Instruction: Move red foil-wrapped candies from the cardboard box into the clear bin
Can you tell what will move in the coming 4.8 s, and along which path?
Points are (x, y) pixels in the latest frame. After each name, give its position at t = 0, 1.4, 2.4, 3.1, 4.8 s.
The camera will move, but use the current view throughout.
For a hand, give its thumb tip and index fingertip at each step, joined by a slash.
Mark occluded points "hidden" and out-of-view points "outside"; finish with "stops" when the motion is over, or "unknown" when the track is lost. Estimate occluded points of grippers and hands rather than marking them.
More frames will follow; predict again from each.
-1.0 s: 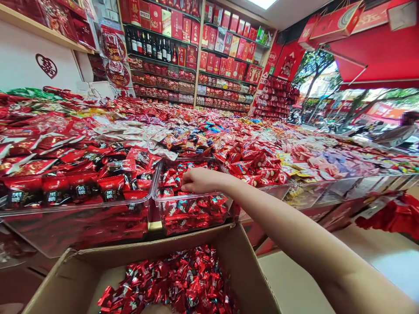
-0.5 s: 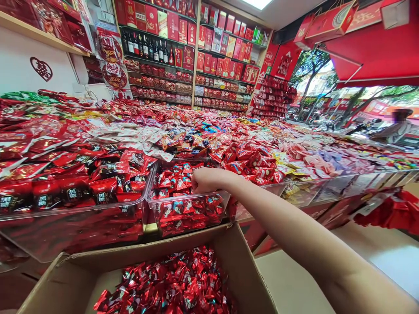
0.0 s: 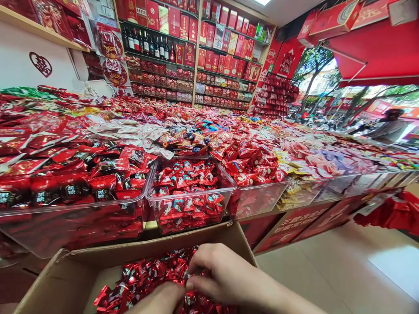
red foil-wrapped candy: hidden (200, 248) (197, 169) hidden hidden
red foil-wrapped candy: hidden hidden (183, 268) (180, 247) hidden
left hand: (192, 297)/(189, 299) (194, 254)/(196, 242) (192, 270)/(187, 253) (183, 251)/(178, 238) unknown
right hand: (191, 298)/(189, 283) (205, 257)/(205, 239) (191, 181)/(194, 175) (188, 269)/(191, 252) (173, 174)/(168, 172)

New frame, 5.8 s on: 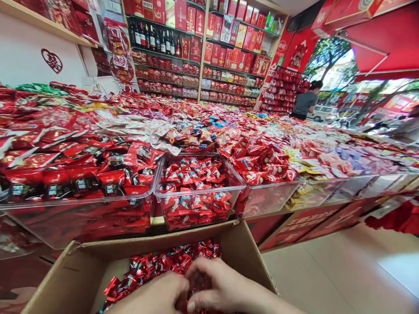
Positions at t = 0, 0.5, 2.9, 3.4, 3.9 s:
left hand: (187, 309)/(187, 311) (199, 254)/(195, 263) unknown
right hand: (189, 302)/(185, 283) (205, 258)/(205, 252) (199, 184)/(196, 185) (197, 192)/(200, 190) (201, 194)/(206, 196)

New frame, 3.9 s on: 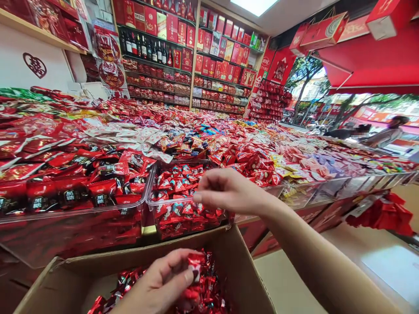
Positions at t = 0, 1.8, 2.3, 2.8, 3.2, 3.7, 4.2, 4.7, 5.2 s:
red foil-wrapped candy: hidden hidden hidden hidden hidden (185, 259) (185, 254) (205, 178) hidden
right hand: (193, 202)/(199, 204) (191, 177)/(185, 179) outside outside (177, 302)/(187, 277) (194, 255)/(195, 251) (192, 263)/(194, 263) (212, 186)/(210, 190) (209, 179)/(207, 179)

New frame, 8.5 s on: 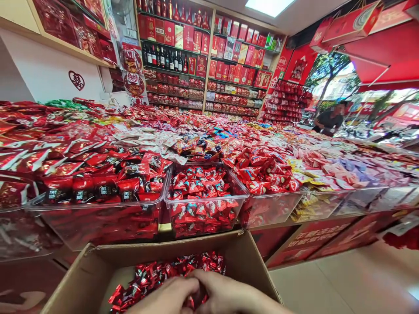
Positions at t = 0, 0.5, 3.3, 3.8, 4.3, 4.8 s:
red foil-wrapped candy: hidden hidden hidden hidden (204, 262) (206, 253)
right hand: outside/(186, 294) (205, 257)/(204, 250) unknown

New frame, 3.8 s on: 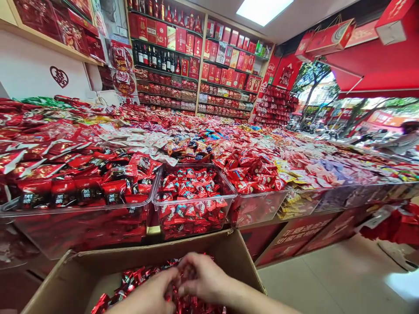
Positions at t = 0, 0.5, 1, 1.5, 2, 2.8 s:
red foil-wrapped candy: hidden (192, 264) (194, 255) (193, 261) hidden hidden
red foil-wrapped candy: hidden hidden hidden hidden (168, 278) (179, 251)
left hand: (171, 310)/(180, 301) (195, 269)/(200, 265) (193, 257)/(197, 246) (188, 263)/(196, 249) (182, 243)/(184, 251) (180, 250)/(176, 237)
right hand: (180, 305)/(178, 281) (194, 250)/(198, 244) (202, 257)/(202, 250) (199, 277)/(200, 254) (214, 189)/(214, 191) (189, 241)/(191, 235)

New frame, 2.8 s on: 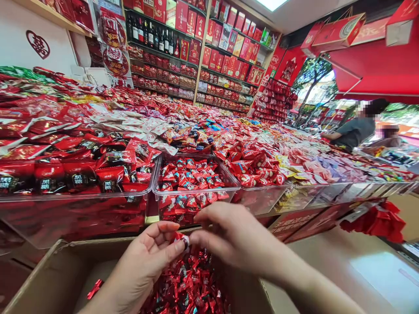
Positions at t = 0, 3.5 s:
left hand: (182, 240)/(177, 227) (167, 299)/(175, 287)
right hand: (195, 232)/(195, 225) (192, 280)/(186, 262)

